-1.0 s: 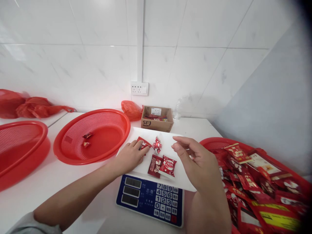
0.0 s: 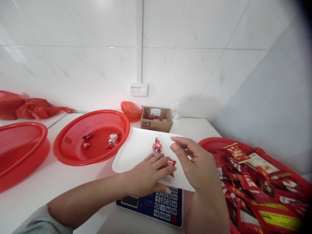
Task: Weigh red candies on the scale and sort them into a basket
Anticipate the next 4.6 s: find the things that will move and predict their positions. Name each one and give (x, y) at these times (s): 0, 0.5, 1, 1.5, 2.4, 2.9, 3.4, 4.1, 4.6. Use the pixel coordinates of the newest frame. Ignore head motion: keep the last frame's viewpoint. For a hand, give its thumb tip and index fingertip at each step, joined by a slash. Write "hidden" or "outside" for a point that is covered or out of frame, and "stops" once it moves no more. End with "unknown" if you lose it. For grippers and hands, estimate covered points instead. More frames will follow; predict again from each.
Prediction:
dark red candy packet: (156, 166) (157, 166) (129, 152) (95, 134) stops
red and white twist-wrapped candy: (157, 146) (157, 146) (157, 146) (158, 147) (103, 132) (80, 126) stops
square red packet with white print: (170, 166) (170, 166) (170, 166) (170, 166) (170, 166) (170, 166) (163, 175) hidden hidden
left hand: (172, 195)/(175, 169) (163, 191)/(169, 167) (127, 144)/(129, 133) (155, 158)/(163, 144) (107, 131)/(106, 136) (154, 169)/(155, 154) (164, 190)/(167, 182) (114, 139)/(115, 131) (96, 154)/(110, 149)
right hand: (174, 143)/(169, 139) (174, 143)/(168, 139) (173, 143)/(168, 139) (176, 143)/(171, 139) (172, 145)/(168, 141) (171, 145)/(167, 141) (171, 146)/(166, 142) (169, 147)/(164, 143) (165, 149)/(161, 145)

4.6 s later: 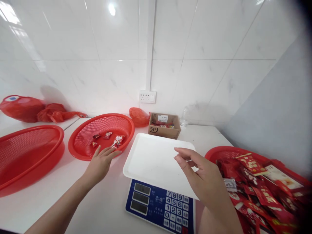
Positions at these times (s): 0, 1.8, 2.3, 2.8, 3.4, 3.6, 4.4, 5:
red packet with gold lettering: hidden hidden hidden hidden hidden (186, 171) (159, 167) (157, 167)
red candy with round white logo: hidden hidden hidden hidden hidden (200, 186) (163, 183) (165, 187)
left hand: (108, 156)/(120, 152) (150, 150)/(154, 140) (152, 153)/(157, 144) (152, 154)/(158, 148) (157, 160)/(165, 154) (163, 170)/(169, 160) (159, 171)/(166, 163) (158, 179)/(164, 177)
right hand: (177, 154)/(172, 150) (222, 181)/(224, 175) (219, 185)/(218, 176) unknown

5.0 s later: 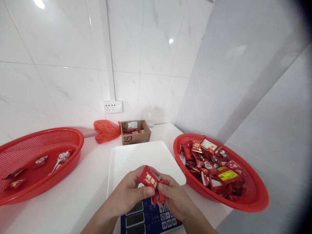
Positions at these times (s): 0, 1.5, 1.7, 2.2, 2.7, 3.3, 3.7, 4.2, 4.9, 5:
red packet with gold lettering: (149, 178) (144, 176) (145, 177) (139, 171) (142, 169) (151, 185) (153, 180) (155, 180) (153, 185) (154, 189)
red candy with round white logo: (161, 194) (157, 189) (157, 188) (151, 178) (156, 179) hidden hidden hidden hidden hidden
left hand: (158, 189)/(159, 184) (153, 174)/(153, 174) (155, 177)/(154, 175) (146, 167)/(145, 160) (152, 173)/(155, 169) (153, 195)/(155, 200) (154, 184)/(151, 194) (157, 184)/(149, 197) (160, 191)/(146, 198) (159, 195)/(147, 201)
right hand: (157, 183)/(151, 187) (154, 179)/(151, 185) (154, 178)/(157, 191) (151, 179)/(155, 191) (151, 179)/(150, 187) (151, 182)/(154, 187) (154, 175)/(157, 188) (154, 177)/(157, 189) (155, 178)/(157, 194) (156, 178)/(157, 191)

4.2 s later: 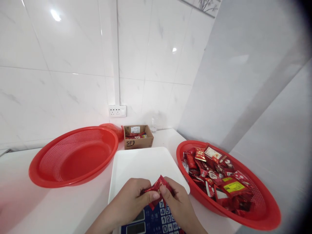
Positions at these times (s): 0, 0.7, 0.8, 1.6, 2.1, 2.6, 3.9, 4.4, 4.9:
red packet with gold lettering: (158, 187) (156, 192) (157, 197) (155, 192) (154, 193) (153, 191) (135, 167) stops
red candy with round white logo: hidden hidden hidden hidden hidden hidden (157, 162) (161, 162) (159, 175)
left hand: (160, 192)/(152, 205) (163, 200)/(148, 206) (162, 204)/(150, 209) (161, 196)/(146, 204) (166, 206)/(148, 205) (164, 199)/(147, 203) (132, 166)/(135, 158) (135, 168)/(138, 160) (138, 171)/(142, 168)
right hand: (158, 184)/(160, 197) (158, 186)/(160, 202) (159, 186)/(160, 199) (161, 188)/(158, 201) (159, 187)/(159, 203) (159, 188)/(154, 199) (159, 169)/(148, 168) (165, 169)/(154, 166) (166, 184)/(151, 180)

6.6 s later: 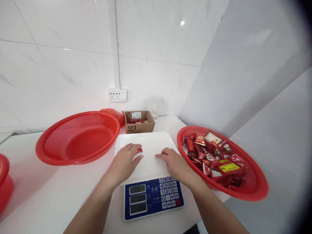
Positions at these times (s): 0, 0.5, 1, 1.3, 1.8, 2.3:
red candy with round white logo: (165, 154) (164, 155) (155, 161) (154, 165) (154, 167) (155, 169)
left hand: (141, 154)/(143, 149) (143, 155)/(145, 150) (152, 161)/(149, 171) (158, 165)/(148, 173) (160, 168)/(146, 175) (158, 165)/(145, 176)
right hand: (169, 161)/(155, 156) (167, 160)/(154, 153) (155, 162)/(154, 152) (157, 159)/(164, 171) (159, 159)/(166, 174) (159, 159)/(163, 171)

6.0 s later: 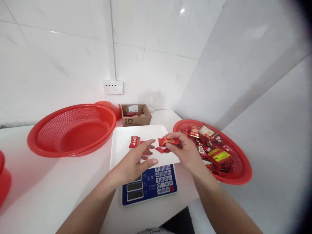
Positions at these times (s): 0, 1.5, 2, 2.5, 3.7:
small red and gold candy: (169, 141) (151, 148) stops
left hand: (158, 159)/(156, 141) (126, 133)/(127, 133) (128, 135)/(129, 134) (132, 140)/(134, 138) (133, 155)/(137, 161)
right hand: (165, 143)/(166, 139) (186, 148)/(181, 148) (183, 146)/(186, 156) unknown

